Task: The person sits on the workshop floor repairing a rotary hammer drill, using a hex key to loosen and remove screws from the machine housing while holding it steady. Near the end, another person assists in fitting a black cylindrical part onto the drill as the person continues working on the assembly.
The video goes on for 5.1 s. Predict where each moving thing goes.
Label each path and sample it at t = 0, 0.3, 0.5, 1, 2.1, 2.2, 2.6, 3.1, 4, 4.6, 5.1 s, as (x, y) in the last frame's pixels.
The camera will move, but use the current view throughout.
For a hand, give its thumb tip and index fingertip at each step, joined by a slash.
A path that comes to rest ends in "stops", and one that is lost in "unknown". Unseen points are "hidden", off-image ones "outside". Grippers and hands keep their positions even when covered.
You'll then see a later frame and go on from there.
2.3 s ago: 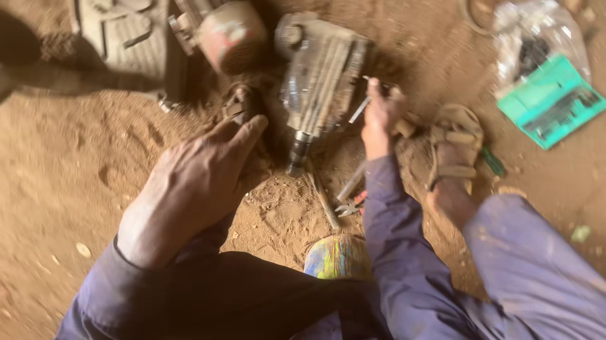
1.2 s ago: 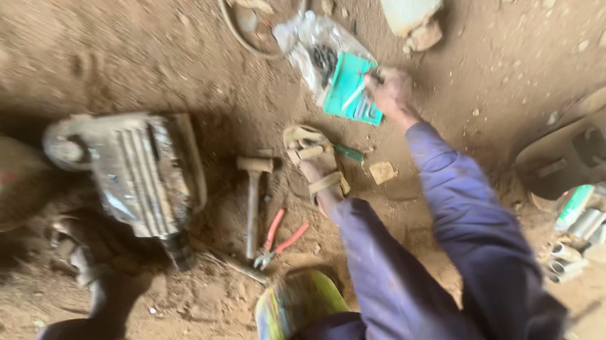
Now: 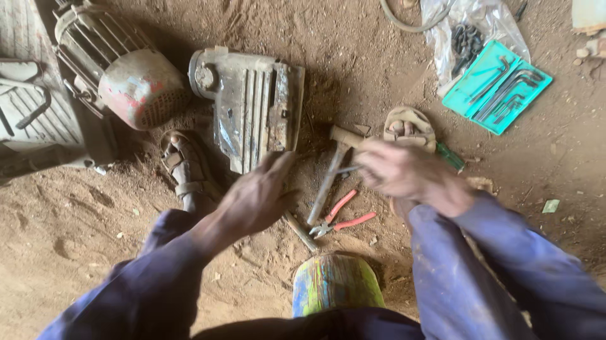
silver L-shaped hex key: (349, 170) (328, 147) (329, 132) hidden (322, 54) (323, 55) (317, 54) (309, 60) (299, 74) (306, 92) (310, 103)
grey rotary hammer drill body: (254, 115) (254, 115) (254, 115) (254, 115) (266, 108) (266, 110) (262, 113) (261, 115) (246, 117) (233, 127) (244, 124)
left hand: (291, 193)/(288, 158) (315, 161)/(314, 176) (323, 146)/(318, 163) (340, 112)/(326, 113) (284, 138)/(265, 100) (284, 140)/(263, 101) (281, 140)/(264, 105) (265, 134)/(257, 115) (295, 125)/(237, 105) (295, 127)/(239, 107) (299, 130)/(239, 110)
right hand: (361, 169)/(361, 163) (343, 142)/(344, 131) (347, 119)/(350, 110) (342, 113)/(339, 98) (322, 63)/(321, 63) (321, 62)/(320, 63) (315, 62)/(314, 63) (309, 70)/(310, 73) (297, 36)/(298, 56) (305, 102)/(307, 95) (305, 119)/(311, 115)

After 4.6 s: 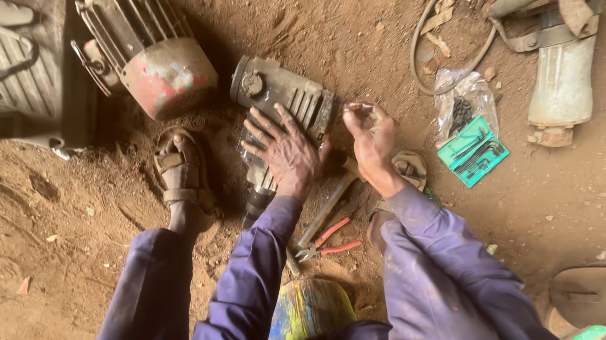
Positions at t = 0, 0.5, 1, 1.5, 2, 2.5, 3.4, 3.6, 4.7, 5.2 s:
silver L-shaped hex key: (352, 107) (338, 118) (333, 112) (342, 93) (354, 104) (330, 118) (349, 89) (357, 90) (348, 91) (339, 122)
right hand: (349, 115)/(351, 109) (330, 132)/(336, 130) (341, 124)/(339, 112) (349, 91)/(345, 87) (352, 105)/(357, 104) (330, 140)/(338, 140) (362, 76)/(355, 74) (370, 73)/(365, 69) (360, 79)/(355, 75) (329, 139)/(338, 138)

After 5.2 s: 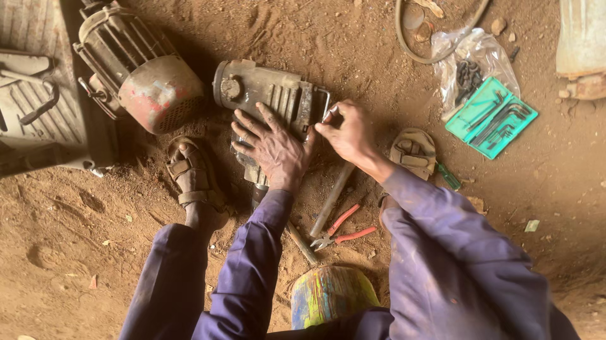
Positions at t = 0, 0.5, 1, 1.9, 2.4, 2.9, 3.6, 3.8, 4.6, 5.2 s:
silver L-shaped hex key: (327, 106) (325, 94) (332, 78) hidden hidden hidden (332, 105) (333, 101) (336, 83) (340, 102)
right hand: (319, 124)/(328, 122) (340, 107)/(331, 96) (342, 72)/(337, 71) (326, 117)/(333, 108) (332, 71)/(331, 66) (336, 81)/(335, 84) (320, 122)/(320, 110) (332, 112)/(336, 104) (336, 67)/(336, 67) (332, 114)/(338, 115)

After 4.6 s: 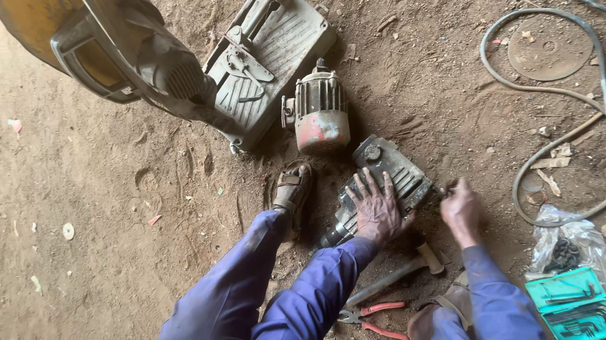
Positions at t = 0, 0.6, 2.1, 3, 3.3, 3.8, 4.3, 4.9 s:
silver L-shaped hex key: (444, 192) (441, 207) (450, 195) (451, 194) (451, 197) (444, 200) (458, 194) (449, 194)
right hand: (451, 181)/(450, 181) (429, 212)/(433, 216) (445, 199)/(445, 195) (450, 187)/(456, 186) (451, 199)/(452, 194) (434, 213)/(437, 212) (477, 188)/(470, 191) (448, 199)/(447, 194)

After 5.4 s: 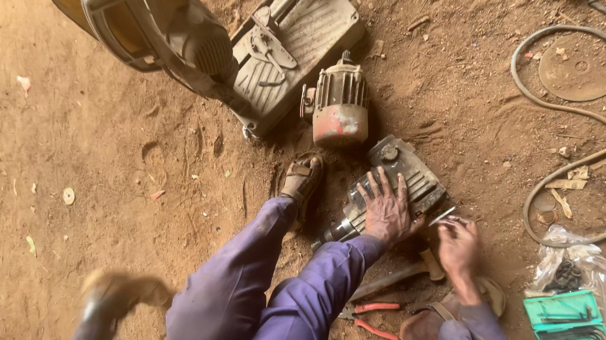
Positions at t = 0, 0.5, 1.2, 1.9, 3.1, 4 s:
silver L-shaped hex key: (442, 216) (466, 206) (466, 198) (457, 196) (452, 196) (460, 198)
left hand: (426, 218)/(399, 172) (427, 219)/(400, 173) (418, 225)/(391, 175) (411, 223)/(387, 174) stops
right hand: (444, 224)/(445, 223) (465, 208)/(465, 195) (448, 220)/(451, 207) (450, 210)/(450, 195) (441, 238)/(445, 219) (448, 200)/(447, 202)

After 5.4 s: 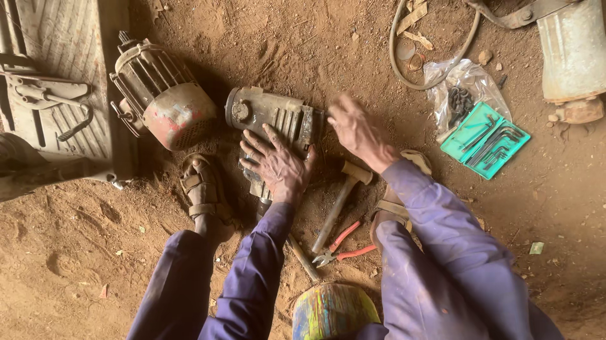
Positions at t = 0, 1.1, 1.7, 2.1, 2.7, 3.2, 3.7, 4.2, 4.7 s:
silver L-shaped hex key: hidden (363, 145) (410, 168) (378, 171) (333, 175) (314, 171) (311, 169) (311, 169) (316, 166)
dark housing screw: (321, 113) (350, 147) (386, 148) hidden hidden hidden hidden hidden hidden
left hand: (314, 148)/(262, 124) (337, 149)/(341, 141) (386, 146)/(383, 147) (408, 138)/(403, 126) (263, 148)/(244, 140) (267, 147)/(247, 135) (269, 148)/(251, 137) (271, 146)/(251, 136) (271, 149)/(258, 142)
right hand: (336, 119)/(336, 111) (364, 145)/(364, 145) (417, 145)/(410, 153) (428, 149)/(417, 154) (331, 160)/(329, 157) (311, 152)/(316, 153) stops

